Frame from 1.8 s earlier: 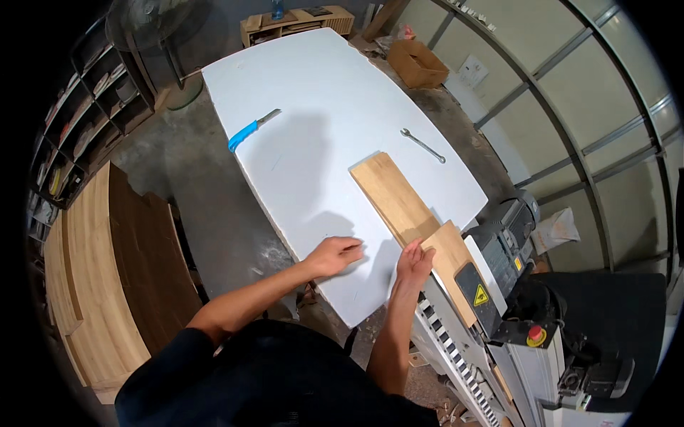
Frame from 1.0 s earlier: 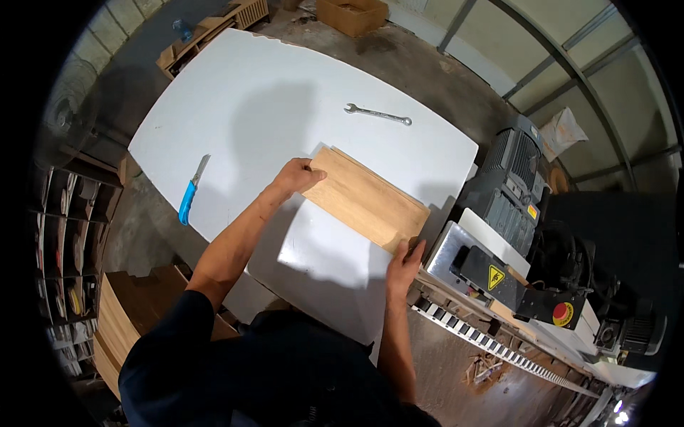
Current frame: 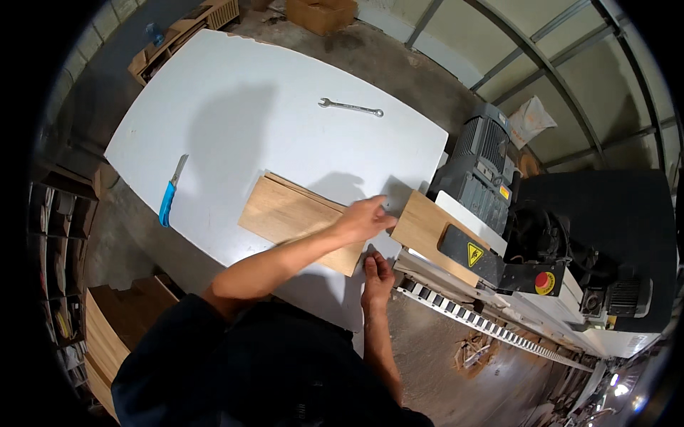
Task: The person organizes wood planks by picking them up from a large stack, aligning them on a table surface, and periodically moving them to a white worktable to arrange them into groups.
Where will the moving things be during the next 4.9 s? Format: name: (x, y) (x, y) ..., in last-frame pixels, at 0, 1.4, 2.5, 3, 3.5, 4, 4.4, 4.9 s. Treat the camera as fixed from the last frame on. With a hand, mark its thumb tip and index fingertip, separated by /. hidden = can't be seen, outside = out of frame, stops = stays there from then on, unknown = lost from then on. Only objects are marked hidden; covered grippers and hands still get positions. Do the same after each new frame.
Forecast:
bundle of short wood planks: (299, 219) (308, 214) (306, 225) (251, 297) outside outside outside outside
left hand: (387, 221)/(381, 198) (262, 222)/(248, 189) (254, 241)/(238, 209) (209, 353)/(172, 342) outside outside outside outside
right hand: (367, 259)/(370, 253) (350, 247)/(377, 225) (358, 253)/(365, 236) (317, 287)/(312, 261) (229, 419)/(217, 414) outside outside outside

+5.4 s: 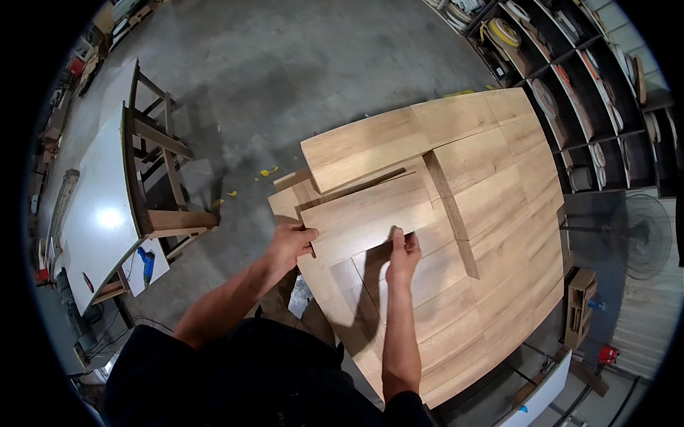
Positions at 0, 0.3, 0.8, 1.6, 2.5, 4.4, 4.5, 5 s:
bundle of short wood planks: (369, 218) (379, 207) (389, 197) (407, 223) (389, 195) stops
left hand: (318, 231)/(319, 226) (328, 224)/(329, 225) (343, 219)/(343, 224) (361, 251)/(371, 250) (397, 122)/(401, 127) (422, 127)/(408, 134) (422, 128)/(409, 135) (412, 127)/(417, 120)
right hand: (401, 227)/(404, 224) (411, 217)/(406, 217) (421, 212)/(424, 209) (401, 264)/(384, 264) (465, 268)/(461, 281) (504, 294)/(500, 292) (505, 293)/(499, 292) (495, 294)/(492, 298)

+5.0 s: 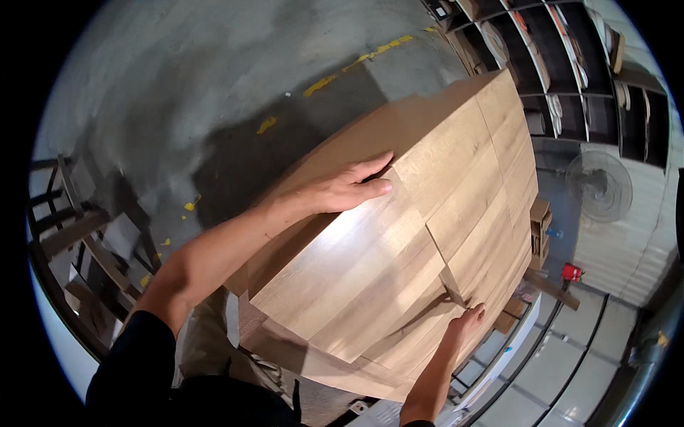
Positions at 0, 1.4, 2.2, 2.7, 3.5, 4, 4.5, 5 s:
bundle of short wood planks: (387, 296) (387, 296) (387, 296) (377, 299) (375, 284) (374, 280) (375, 295) (381, 297)
left hand: (387, 186)/(384, 155) (292, 338)/(292, 324) (276, 308)/(253, 277) (290, 296)/(237, 251) (290, 238)/(292, 224) (296, 239)/(297, 213) (327, 265)/(308, 223) (365, 165)/(345, 164)
right hand: (478, 303)/(474, 301) (370, 329)/(374, 312) (329, 359)/(371, 339) (330, 327)/(378, 313) (372, 322)/(386, 304) (378, 302)/(371, 296) (392, 329)/(382, 327) (305, 359)/(288, 347)

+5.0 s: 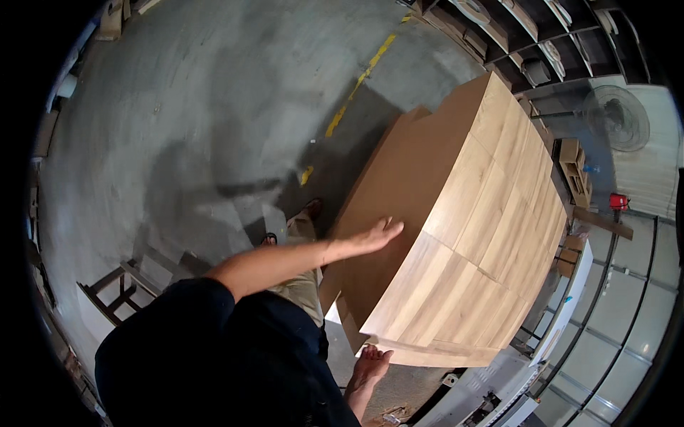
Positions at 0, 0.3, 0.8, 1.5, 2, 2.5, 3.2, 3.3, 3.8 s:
left hand: (404, 226)/(390, 217) (461, 117)/(450, 119) (500, 102)/(487, 90) (493, 96)/(481, 94) (485, 82)/(481, 94) (482, 84)/(476, 96) (324, 129)/(323, 131) (299, 126)/(296, 125) (258, 229)/(256, 227)
right hand: (395, 354)/(382, 348) (386, 351)/(364, 343) (366, 356)/(356, 345) (358, 351)/(351, 342) (394, 271)/(378, 242) (407, 274)/(416, 253) (330, 256)/(322, 238) (315, 257)/(310, 242) (272, 287)/(272, 279)

